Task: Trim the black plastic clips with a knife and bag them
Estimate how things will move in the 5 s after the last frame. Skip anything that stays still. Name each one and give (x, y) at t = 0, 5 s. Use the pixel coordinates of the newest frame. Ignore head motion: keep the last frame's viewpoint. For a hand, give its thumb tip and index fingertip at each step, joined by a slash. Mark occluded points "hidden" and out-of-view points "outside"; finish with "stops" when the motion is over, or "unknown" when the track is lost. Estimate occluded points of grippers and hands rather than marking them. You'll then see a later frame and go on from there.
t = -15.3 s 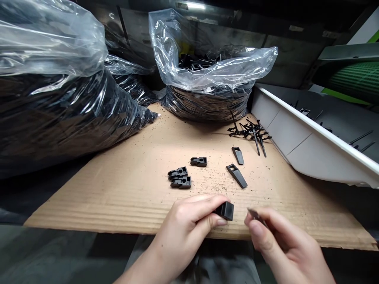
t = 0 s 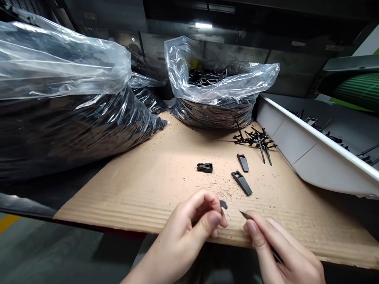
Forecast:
utility knife: (256, 226) (231, 222)
black plastic clip: (205, 167) (220, 218)
left hand: (222, 214)/(224, 207) (215, 223)/(231, 214)
right hand: (249, 232)/(243, 219) (233, 231)/(224, 239)

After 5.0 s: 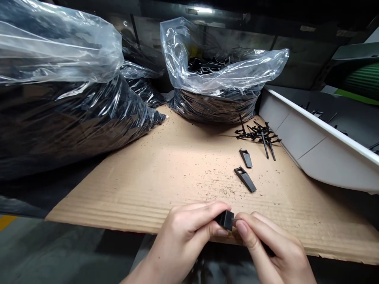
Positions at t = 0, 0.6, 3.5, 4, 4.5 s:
utility knife: (236, 222) (259, 225) hidden (260, 190) (252, 195)
black plastic clip: (225, 219) (226, 206) hidden hidden hidden
large flat tapered black clip: (245, 179) (245, 179) (245, 179) (246, 178) (229, 200)
left hand: (218, 223)/(236, 214) (226, 212)/(227, 206) unknown
right hand: (238, 231)/(229, 240) (259, 238)/(254, 218) unknown

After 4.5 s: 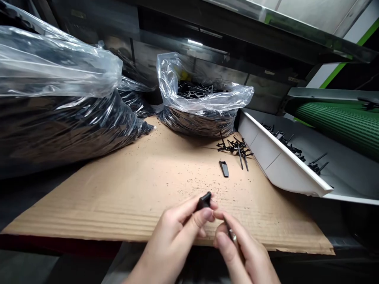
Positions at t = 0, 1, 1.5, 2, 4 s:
utility knife: (227, 202) (212, 212) (212, 213) (212, 215) hidden
large flat tapered black clip: (204, 203) (202, 214) (202, 215) (202, 214) (206, 215)
left hand: (211, 211)/(220, 200) (196, 216)/(202, 221) (196, 214)/(202, 222) (197, 216)/(201, 223) (202, 207)/(204, 230)

